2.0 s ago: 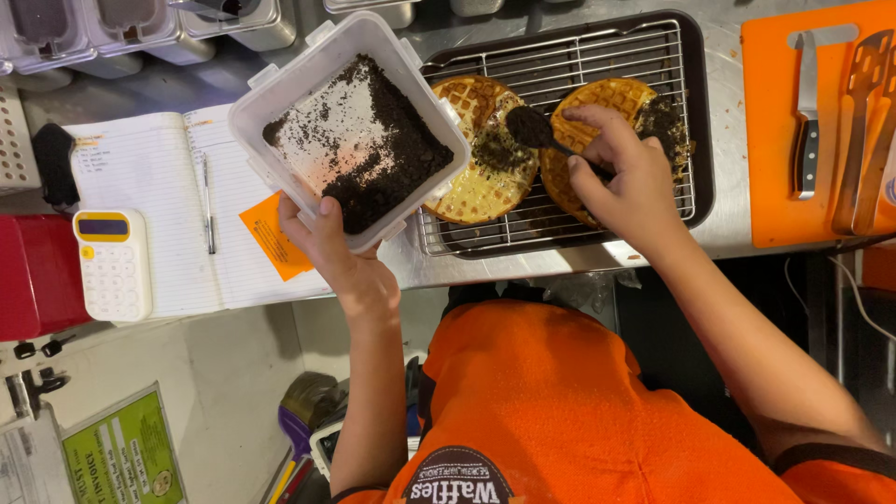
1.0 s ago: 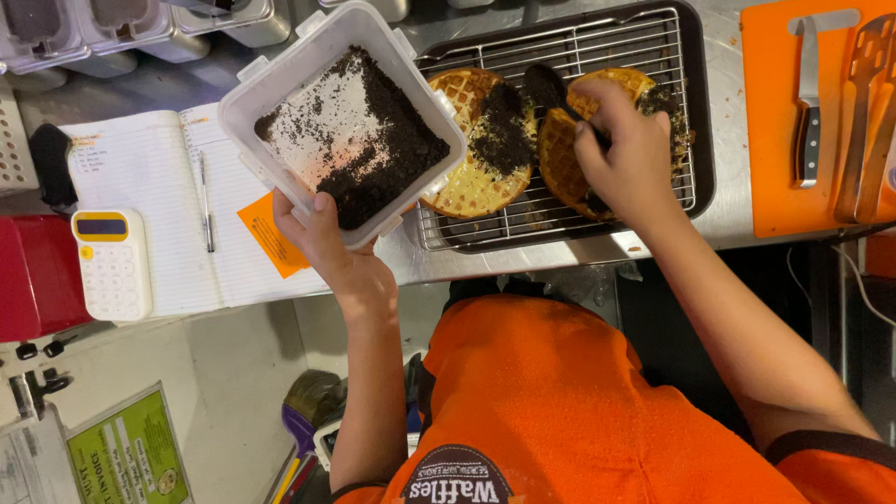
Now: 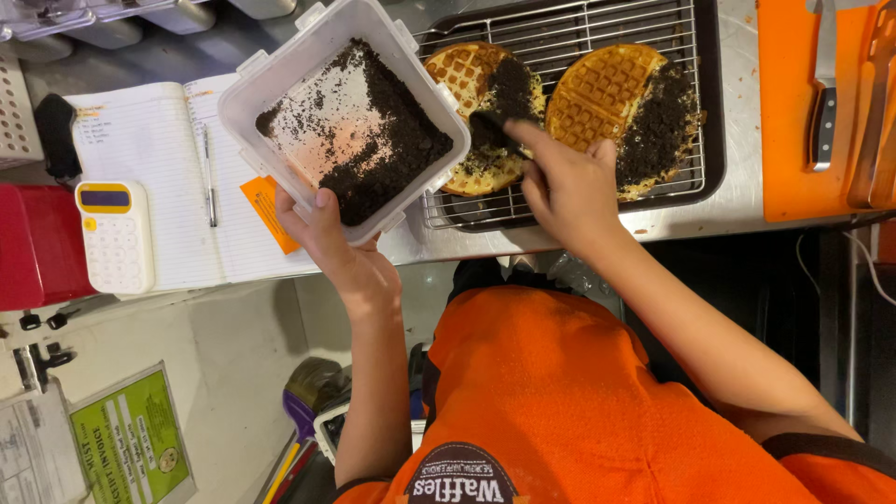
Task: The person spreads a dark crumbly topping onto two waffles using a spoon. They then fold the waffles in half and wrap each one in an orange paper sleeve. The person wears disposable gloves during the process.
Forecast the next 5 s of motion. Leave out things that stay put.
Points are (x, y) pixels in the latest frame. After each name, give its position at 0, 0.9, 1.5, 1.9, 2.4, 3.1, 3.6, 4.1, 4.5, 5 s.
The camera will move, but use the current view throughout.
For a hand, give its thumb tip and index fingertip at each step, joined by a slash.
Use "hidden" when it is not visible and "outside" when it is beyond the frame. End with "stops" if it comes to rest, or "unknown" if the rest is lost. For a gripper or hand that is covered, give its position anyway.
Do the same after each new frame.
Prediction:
clear plastic crumb container: (344, 119) (358, 116) (350, 119) (355, 119) (352, 120) (348, 119) (392, 118) (460, 130) (525, 109) (579, 112)
black plastic spoon: (507, 144) (497, 149) (518, 132) (550, 126) (512, 105) (484, 170) (567, 103) (472, 150) (529, 127) (572, 128)
clear lid with blue rim: hidden hidden hidden hidden hidden outside outside outside outside (881, 122)
left hand: (324, 195)/(288, 175) (333, 194)/(295, 161) (328, 197)/(292, 166) (330, 197)/(296, 165) (329, 198)/(296, 169) (324, 195)/(294, 164) (358, 190)/(322, 152) (406, 184)/(411, 131) (467, 150)/(454, 93) (515, 143)/(497, 85)
right hand: (531, 170)/(515, 126) (535, 189)/(515, 150) (559, 167)/(535, 132) (592, 158)/(573, 127) (549, 135)/(529, 98) (524, 194)/(497, 169) (595, 138)/(584, 108) (731, 119)/(756, 59) (852, 150)/(861, 156) (856, 123)/(855, 125)

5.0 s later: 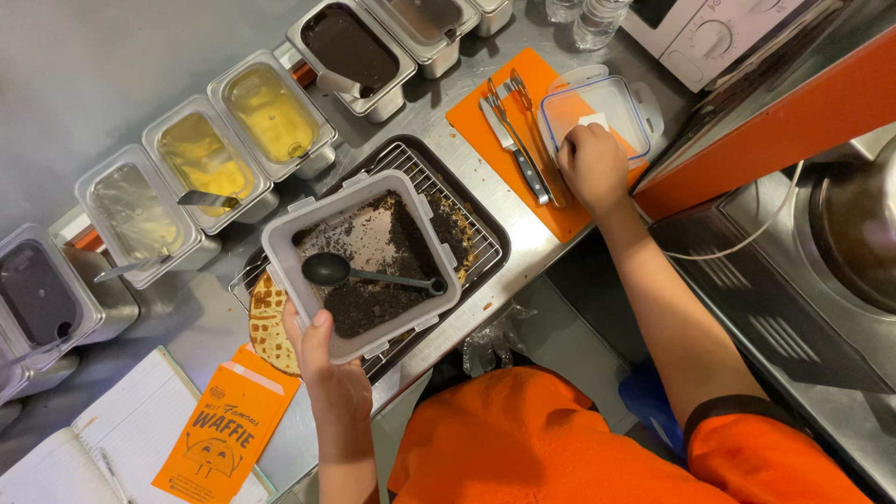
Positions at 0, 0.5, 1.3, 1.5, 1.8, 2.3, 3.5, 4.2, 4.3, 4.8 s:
clear plastic crumb container: (361, 265) (353, 270) (475, 275) (487, 284) (497, 297) (513, 343) (609, 120) (628, 122) stops
clear lid with blue rim: (595, 120) (601, 124) (482, 267) (491, 279) (501, 294) (514, 359) (624, 94) (642, 109) stops
left hand: (321, 317)/(300, 282) (316, 323)/(295, 290) (427, 300)/(398, 258) (431, 311)/(399, 262) (363, 312)/(420, 278) (449, 395)/(402, 281) (599, 100)/(548, 93) (542, 148)/(539, 131) (520, 223)/(521, 216) (500, 300)/(499, 296)
right hand: (566, 140)/(567, 141) (599, 165)/(595, 162) (562, 222)/(547, 194) (555, 239)/(551, 192) (550, 267)/(537, 206) (575, 332)/(589, 199) (633, 220)/(630, 191) (514, 312)/(512, 303) (532, 328)/(530, 326) (560, 268)/(565, 234)

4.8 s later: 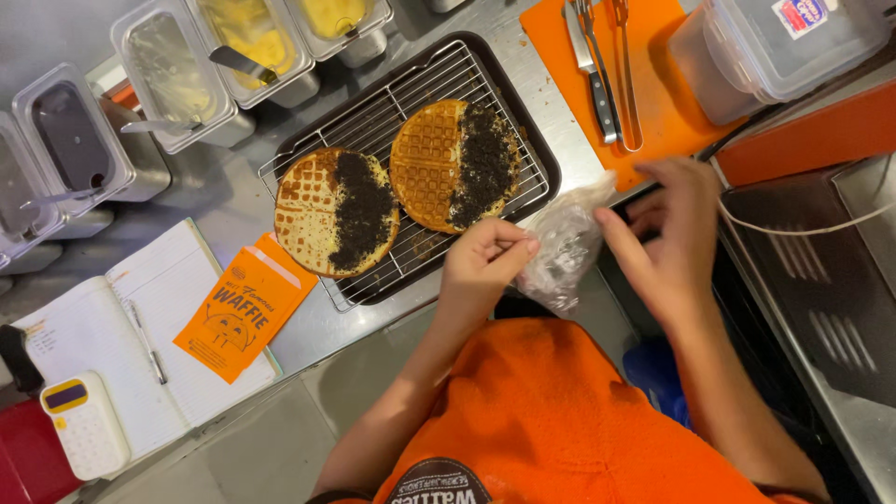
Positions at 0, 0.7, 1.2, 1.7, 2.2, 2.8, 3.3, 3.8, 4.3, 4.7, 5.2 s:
waffle with pale spread and crumbs: (336, 211) (336, 211) (336, 211) (334, 218) (356, 212) (367, 186) (330, 184) (342, 222) stops
golden waffle with crumbs: (455, 165) (455, 165) (455, 165) (455, 165) (455, 165) (455, 165) (455, 165) (460, 175) (484, 152) (491, 168) (494, 169)
metal slotted tongs: (615, 70) (615, 70) (615, 70) (615, 70) (629, 87) (632, 88) (630, 91) (609, 138) (585, 236) stops
left hand: (532, 244)/(532, 240) (484, 273)/(479, 263) (417, 238)/(503, 194) (281, 227)/(249, 221) (343, 235)/(313, 213) (401, 206)/(387, 179) (363, 177)/(342, 144) (431, 168)/(384, 164) (498, 175)/(474, 127) (550, 208)/(510, 146) (512, 190)/(508, 136)
right hand: (612, 222)/(628, 185) (578, 257)/(585, 263) (459, 340)/(466, 334) (556, 209)/(558, 189) (647, 148)/(659, 114) (648, 144)/(658, 104) (644, 137)/(655, 92) (649, 190)/(659, 178) (622, 263)/(624, 254) (625, 263)/(624, 254) (632, 264)/(631, 258)

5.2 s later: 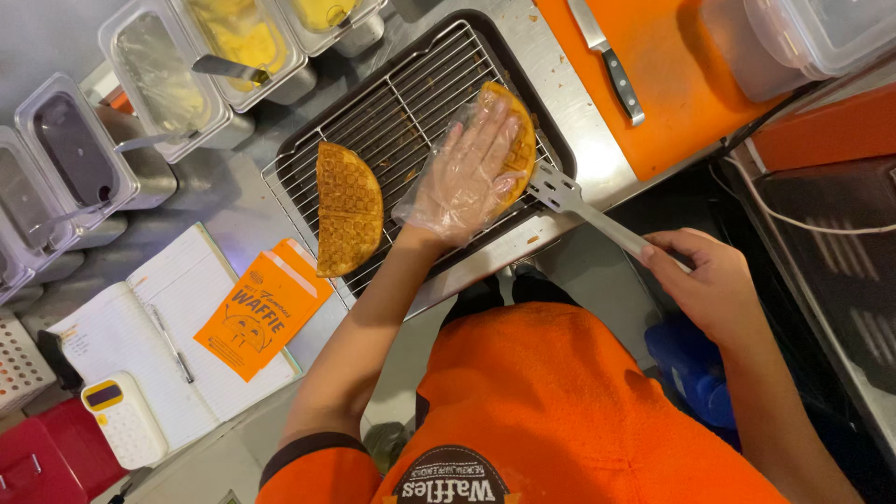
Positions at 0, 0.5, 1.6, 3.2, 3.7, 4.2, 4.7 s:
golden waffle with crumbs: (497, 151) (492, 143) (462, 187) stops
metal slotted tongs: (602, 221) (671, 125) (685, 130) (685, 130) (658, 74) (475, 289) (495, 327)
orange paper waffle sleeve: (262, 311) (262, 311) (262, 311) (267, 310) (222, 302) (342, 314) (370, 305)
left hand: (516, 174)/(511, 115) (523, 169)/(510, 100) (484, 298)/(540, 275) (245, 308)/(247, 299) (181, 306)/(168, 293) (271, 310)/(283, 281) (323, 304)/(334, 262)
right hand: (644, 250)/(644, 243) (698, 182)/(705, 171) (636, 245)/(628, 256) (639, 242)/(639, 236) (685, 124)/(694, 118) (560, 311)/(545, 277) (558, 340)/(542, 310)

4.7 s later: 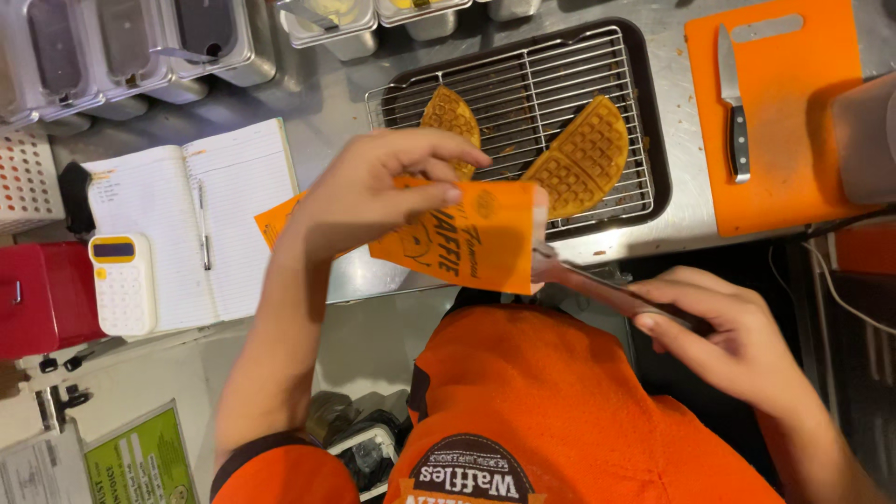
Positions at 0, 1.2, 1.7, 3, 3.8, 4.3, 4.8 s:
golden waffle with crumbs: (578, 161) (578, 161) (578, 161) (547, 149) (585, 122) (591, 122) (622, 122)
metal slotted tongs: (595, 287) (689, 236) (688, 218) (614, 202) (646, 196) (635, 202) (632, 223)
orange paper waffle sleeve: (462, 234) (428, 187) (415, 199) (407, 186) (426, 128) (441, 138) (501, 159)
left hand: (455, 203)/(481, 167) (346, 195)/(296, 144) (339, 203)/(300, 149) (371, 203)/(315, 148) (372, 142)/(333, 81) (383, 152)/(351, 114) (466, 180)/(475, 150)
right hand: (643, 321)/(631, 291) (728, 262)/(714, 265) (725, 261)/(730, 230) (656, 233)/(646, 251) (682, 236)/(656, 245) (661, 247)/(639, 255) (639, 269)/(627, 269)

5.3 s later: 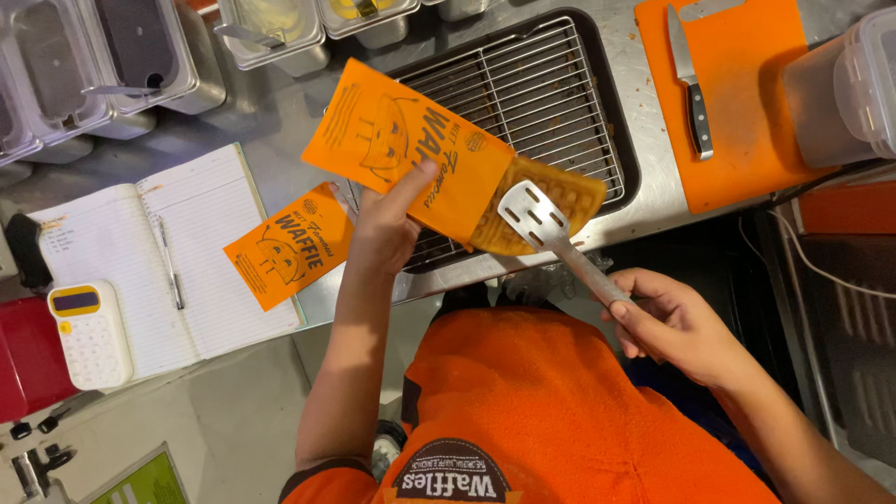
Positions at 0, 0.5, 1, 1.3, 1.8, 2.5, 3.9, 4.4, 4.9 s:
waffle with pale spread and crumbs: (425, 123) (425, 123) (425, 123) (425, 123) (425, 123) (425, 123) (384, 171) (364, 183) (391, 202)
golden waffle with crumbs: (532, 204) (556, 210) (542, 246) (540, 246) (563, 242) (618, 192) (587, 129) stops
metal slotted tongs: (574, 259) (590, 269) (585, 292) (587, 292) (596, 301) (632, 278) (508, 207) (506, 204) (534, 235)
orange paper waffle sleeve: (409, 150) (438, 183) (449, 242) (448, 244) (463, 237) (507, 201) (515, 86) stops
orange paper waffle sleeve: (290, 246) (290, 246) (290, 246) (290, 246) (290, 246) (290, 246) (290, 246) (208, 268) (209, 276)
left hand: (417, 164)/(421, 134) (266, 138)/(336, 115) (450, 196)/(453, 181) (487, 191)/(484, 188) (531, 209)/(529, 202) (409, 182)/(418, 151) (271, 149)/(272, 141) (338, 219)/(290, 228) (329, 264)/(304, 256)
right hand: (616, 306)/(603, 309) (627, 310)/(615, 313) (633, 329)/(624, 310) (634, 330)/(622, 312) (632, 329)/(619, 318) (660, 304)/(643, 302) (548, 217)/(554, 237) (548, 230)/(549, 245) (568, 272)/(562, 279)

